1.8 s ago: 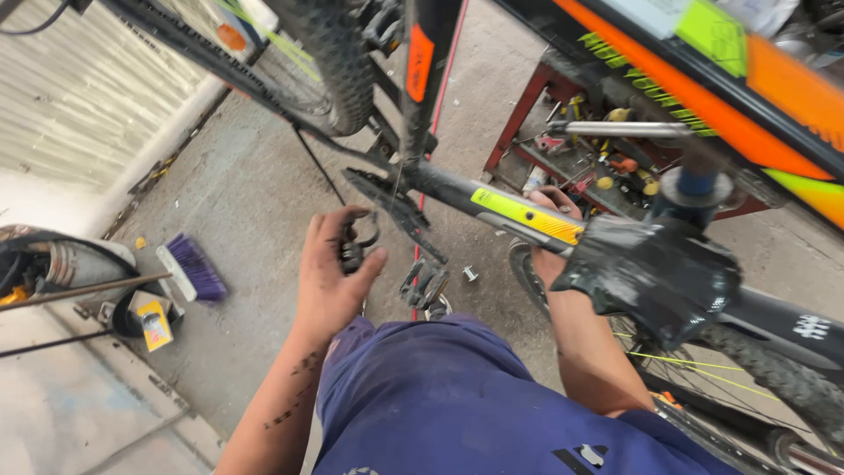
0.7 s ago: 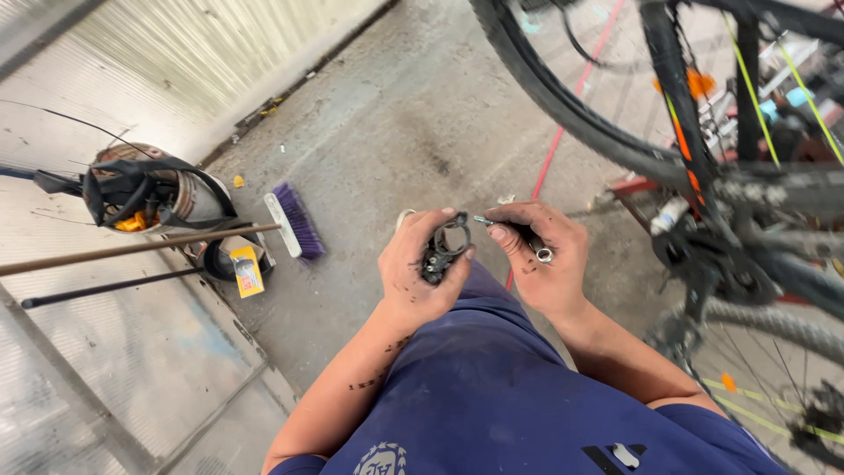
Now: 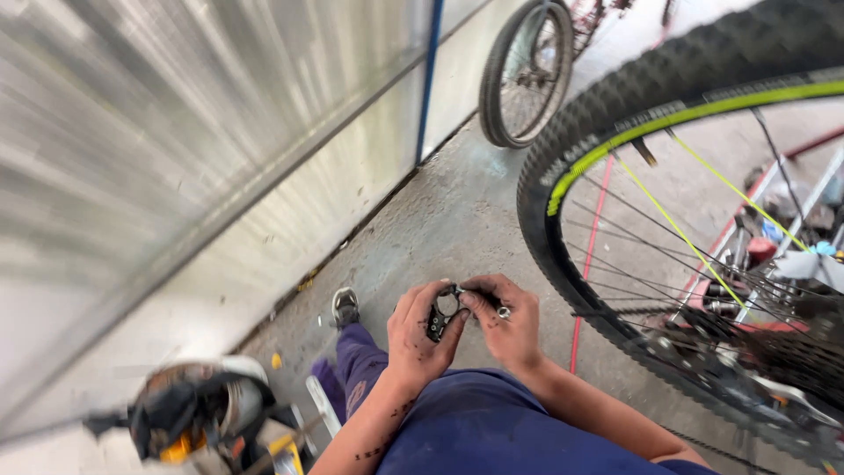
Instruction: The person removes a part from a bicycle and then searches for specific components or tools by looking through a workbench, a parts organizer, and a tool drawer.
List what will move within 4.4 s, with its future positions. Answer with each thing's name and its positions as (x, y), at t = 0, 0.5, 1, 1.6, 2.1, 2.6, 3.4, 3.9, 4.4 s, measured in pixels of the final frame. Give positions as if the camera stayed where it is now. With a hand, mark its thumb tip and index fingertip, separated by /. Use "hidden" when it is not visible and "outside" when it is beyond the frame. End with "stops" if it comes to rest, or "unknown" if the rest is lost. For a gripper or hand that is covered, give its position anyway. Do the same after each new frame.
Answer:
worn silver front derailleur: (443, 311) (402, 134) (521, 99) (682, 80) (813, 114) outside outside outside outside
small silver wrench: (497, 306) (440, 142) (540, 137) (668, 112) (798, 151) outside outside outside outside
left hand: (463, 309)/(446, 283) (412, 140)/(416, 118) (529, 105)/(546, 92) (682, 88)/(714, 85) (830, 117)/outside outside outside outside outside
right hand: (462, 287)/(466, 283) (434, 121)/(427, 150) (539, 113)/(542, 113) (691, 104)/(688, 108) (819, 150)/(816, 154) outside outside outside outside

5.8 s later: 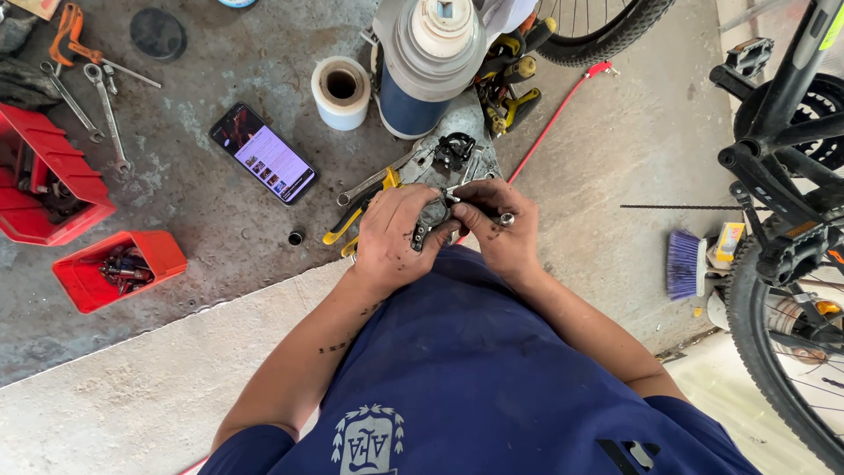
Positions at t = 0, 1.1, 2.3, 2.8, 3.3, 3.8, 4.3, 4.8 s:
worn silver front derailleur: (431, 219) (423, 227) (427, 216) (244, 217) (218, 208) stops
black front derailleur: (456, 150) (456, 150) (456, 150) (456, 150) (456, 150) (412, 201) (435, 247) (422, 299)
small silver wrench: (498, 215) (470, 212) (463, 190) (520, 195) (483, 182) (469, 243) (506, 179) (446, 137)
left hand: (450, 215)/(441, 186) (435, 229)/(425, 194) (437, 218)/(421, 186) (276, 200)/(239, 188) (312, 229)/(306, 218) (393, 199)/(411, 191) (446, 237)/(435, 210) (414, 289)/(412, 283)
right hand: (455, 200)/(461, 188) (450, 189)/(442, 212) (436, 172)/(429, 193) (533, 144)/(489, 180) (467, 180)/(479, 182) (450, 233)/(438, 231) (497, 200)/(498, 170) (484, 196)/(484, 194)

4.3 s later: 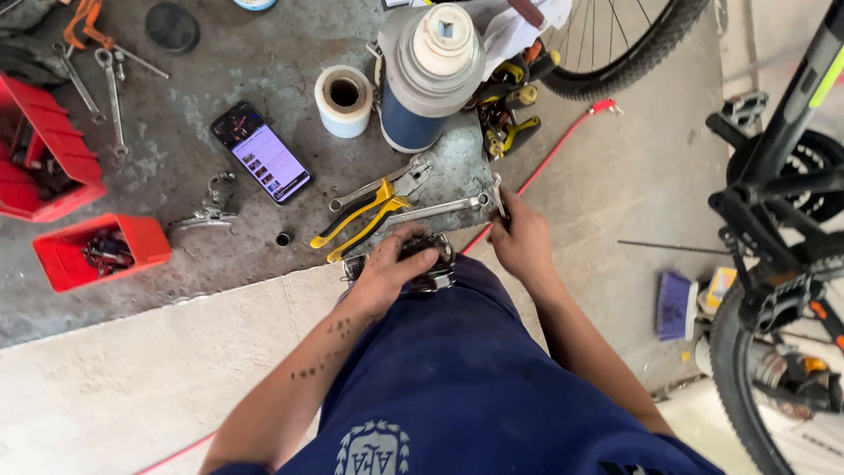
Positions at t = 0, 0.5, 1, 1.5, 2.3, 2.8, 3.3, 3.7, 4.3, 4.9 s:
black front derailleur: (425, 261) (407, 316) (297, 339) (2, 319) outside outside outside (159, 383) outside outside
small silver wrench: (500, 199) (445, 154) (445, 154) (445, 154) (445, 154) (445, 154) (445, 154) (445, 154) hidden hidden
folding hex key multi-tool: hidden hidden hidden hidden outside outside outside (299, 338) outside outside
left hand: (436, 251)/(428, 224) (401, 302)/(399, 296) (287, 318)/(302, 327) outside/(20, 302) outside outside outside (157, 371)/(174, 357) outside outside
right hand: (490, 220)/(493, 190) (477, 215)/(478, 213) (401, 241)/(398, 246) (127, 141)/(137, 129) outside outside outside (300, 329)/(308, 308) outside outside

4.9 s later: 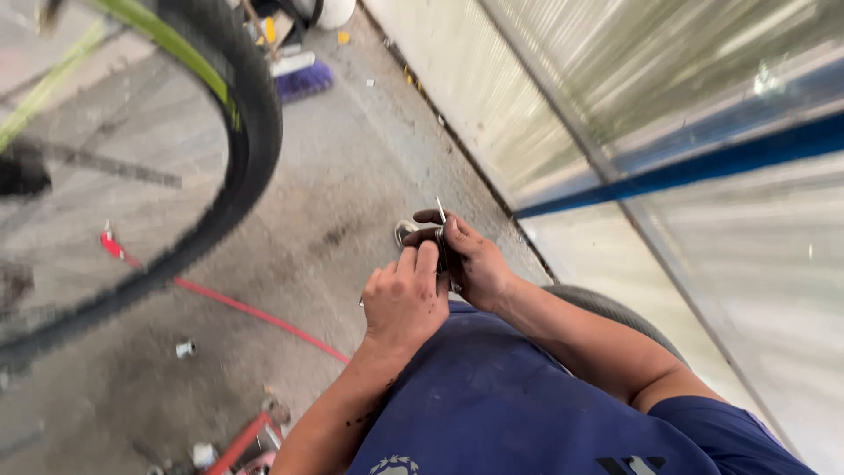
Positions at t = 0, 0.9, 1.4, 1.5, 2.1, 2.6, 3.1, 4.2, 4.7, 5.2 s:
black front derailleur: (425, 256) outside (70, 257) (67, 335) outside outside outside outside outside outside
folding hex key multi-tool: (446, 248) outside (72, 215) (73, 291) outside outside outside outside outside outside
left hand: (439, 269)/(430, 253) outside (62, 242)/(74, 267) (52, 319)/(78, 339) outside outside outside outside outside outside
right hand: (449, 216)/(420, 213) outside (49, 235)/(70, 242) (47, 320)/(76, 316) outside outside outside outside outside outside

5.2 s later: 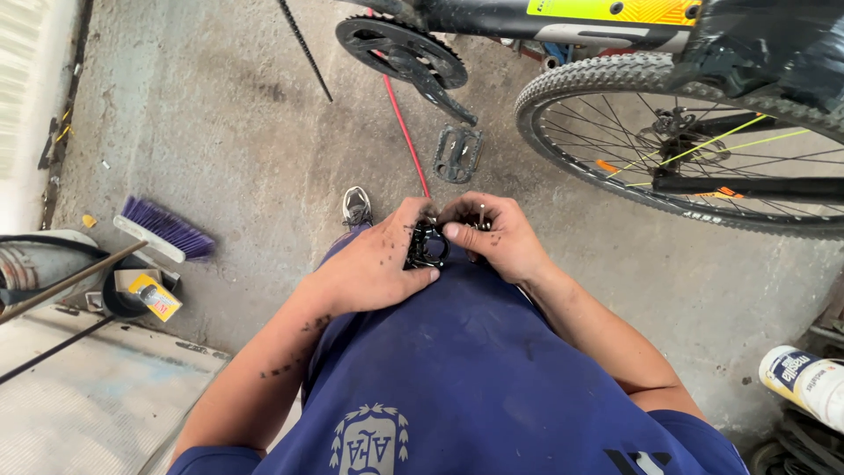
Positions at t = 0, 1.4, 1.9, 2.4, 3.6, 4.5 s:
black front derailleur: (426, 244) (421, 237) (387, 223) (413, 59) outside (440, 43)
folding hex key multi-tool: (479, 223) (474, 227) (482, 228) (484, 117) (489, 28) (477, 118)
left hand: (435, 274)/(436, 212) (420, 266)/(435, 178) (403, 264)/(403, 172) (389, 46)/(390, 14) (414, 6)/outside (417, 71)/(441, 70)
right hand: (440, 225)/(445, 220) (438, 218)/(437, 209) (442, 226)/(441, 204) (461, 61)/(461, 49) outside (483, 41)/(483, 34)

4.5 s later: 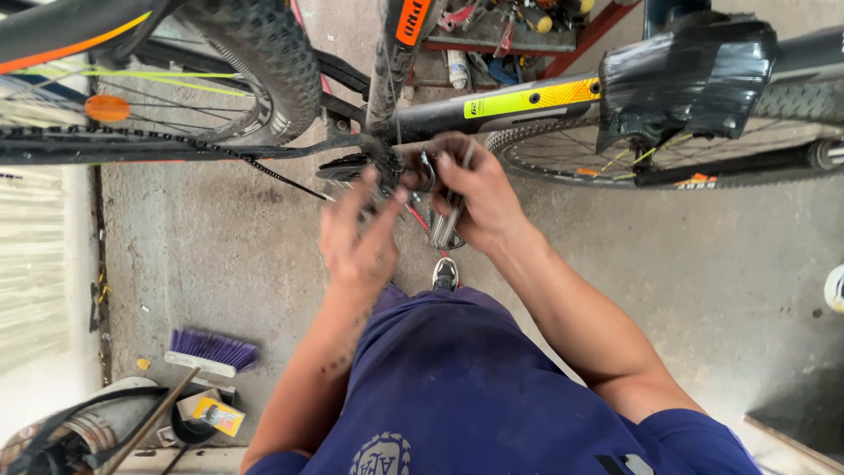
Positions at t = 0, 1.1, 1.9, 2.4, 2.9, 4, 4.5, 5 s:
black front derailleur: (400, 172) outside outside outside outside outside outside outside
folding hex key multi-tool: (450, 214) outside outside outside hidden outside outside outside
left hand: (388, 203)/(407, 196) outside outside outside outside outside outside outside
right hand: (434, 155)/(432, 147) outside outside outside outside outside outside outside

